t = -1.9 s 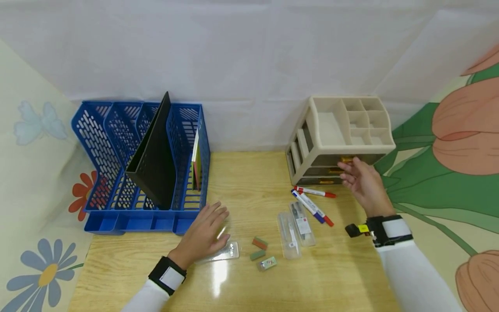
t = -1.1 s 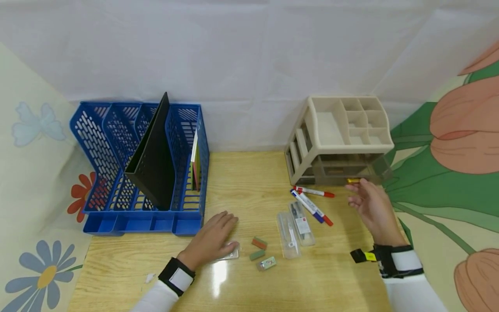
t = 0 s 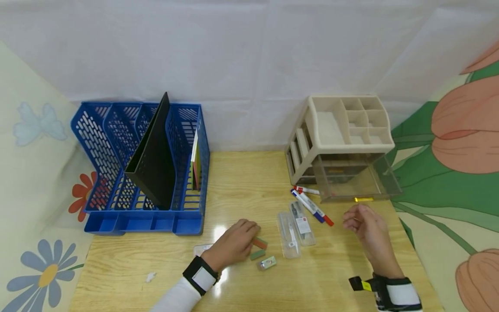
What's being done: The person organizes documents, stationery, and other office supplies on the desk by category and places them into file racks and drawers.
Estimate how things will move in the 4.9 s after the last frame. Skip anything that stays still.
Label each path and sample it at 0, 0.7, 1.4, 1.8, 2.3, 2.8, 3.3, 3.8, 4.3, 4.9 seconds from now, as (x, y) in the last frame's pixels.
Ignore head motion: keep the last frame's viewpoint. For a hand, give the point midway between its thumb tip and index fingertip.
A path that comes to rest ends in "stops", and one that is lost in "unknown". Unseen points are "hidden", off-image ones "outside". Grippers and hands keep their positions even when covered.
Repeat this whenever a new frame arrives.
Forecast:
orange and green eraser: (260, 244) (261, 240) (264, 233) (264, 230) (295, 214) (337, 184) (339, 173) (337, 168) stops
left hand: (266, 236) (268, 238) (272, 228) (273, 228) (255, 220) (244, 225) (237, 231) stops
right hand: (364, 209) (308, 231) (275, 233) (275, 232) (305, 213) (348, 184) (348, 173) (345, 168) (350, 169) (328, 203)

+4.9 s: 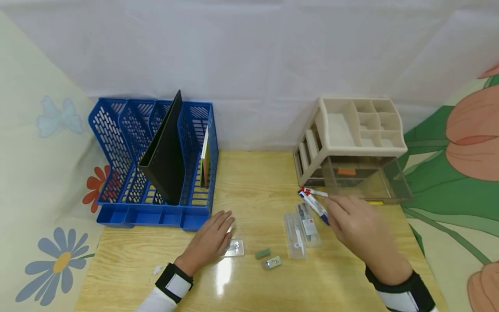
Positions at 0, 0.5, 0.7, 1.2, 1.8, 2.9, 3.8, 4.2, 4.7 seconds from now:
eraser in white printed sleeve: (272, 263) (272, 263) (272, 263) hidden hidden hidden (354, 177) (367, 172) (361, 172)
left hand: (242, 227) (246, 226) (248, 224) (253, 219) (253, 218) (250, 217) (251, 229) (249, 231) (250, 236)
right hand: (337, 204) (300, 235) (286, 249) (277, 268) (275, 261) (293, 231) (363, 180) (375, 174) (370, 171)

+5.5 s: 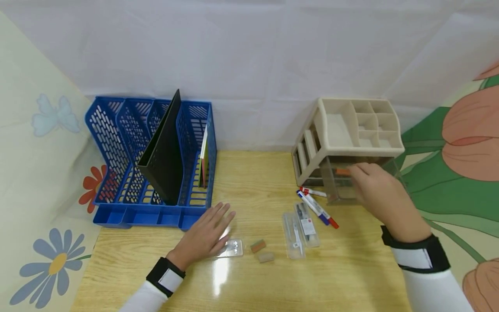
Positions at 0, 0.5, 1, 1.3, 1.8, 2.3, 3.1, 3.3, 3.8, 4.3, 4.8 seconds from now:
green and orange eraser: (258, 246) (258, 246) (258, 246) (258, 246) hidden hidden hidden hidden (342, 173) (343, 180) (343, 181)
left hand: (241, 225) (242, 221) (247, 216) (251, 218) (252, 221) (255, 217) (267, 219) (266, 221) (258, 226) (252, 227) (247, 230)
right hand: (361, 176) (310, 204) (276, 229) (267, 243) (264, 250) (274, 237) (322, 199) (334, 191) (353, 176) (349, 181) (349, 182)

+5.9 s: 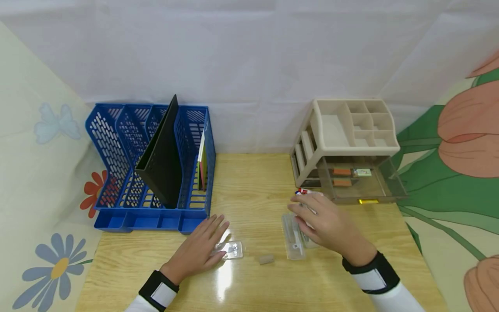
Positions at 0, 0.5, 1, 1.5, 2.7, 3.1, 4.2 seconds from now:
plain beige eraser: (266, 259) (266, 259) hidden hidden hidden hidden (358, 180)
left hand: (236, 238) (234, 239) (235, 237) (238, 234) (267, 234) (272, 230) unknown
right hand: (303, 212) (269, 251) (269, 262) (275, 248) (347, 187) (372, 178) (368, 181)

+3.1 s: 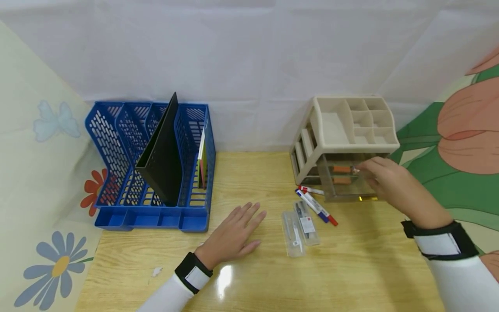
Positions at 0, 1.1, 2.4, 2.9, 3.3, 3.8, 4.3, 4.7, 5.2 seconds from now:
translucent top drawer with gold handle: (360, 177) (360, 177) (360, 177) (360, 177) (361, 175) (359, 168) (353, 160) stops
right hand: (372, 176) (368, 178) (410, 196) (390, 205) (384, 200) (380, 181) (374, 167) (369, 160) (366, 169)

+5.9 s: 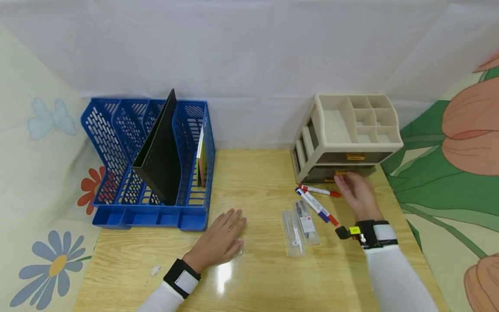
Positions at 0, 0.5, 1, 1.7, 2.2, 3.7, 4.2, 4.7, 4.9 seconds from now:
translucent middle drawer with gold handle: (341, 172) (345, 179) (347, 184) stops
white marker with red cap: (320, 207) (320, 207) (320, 207) (320, 207) (320, 206) (318, 211) (344, 187) (338, 179) (336, 179)
left hand: (254, 230) (253, 231) (256, 231) (259, 228) (273, 220) (294, 208) (282, 205) (261, 204) (256, 207)
right hand: (358, 173) (364, 191) (368, 203) (353, 215) (343, 217) (339, 224) (367, 200) (358, 189) (348, 189)

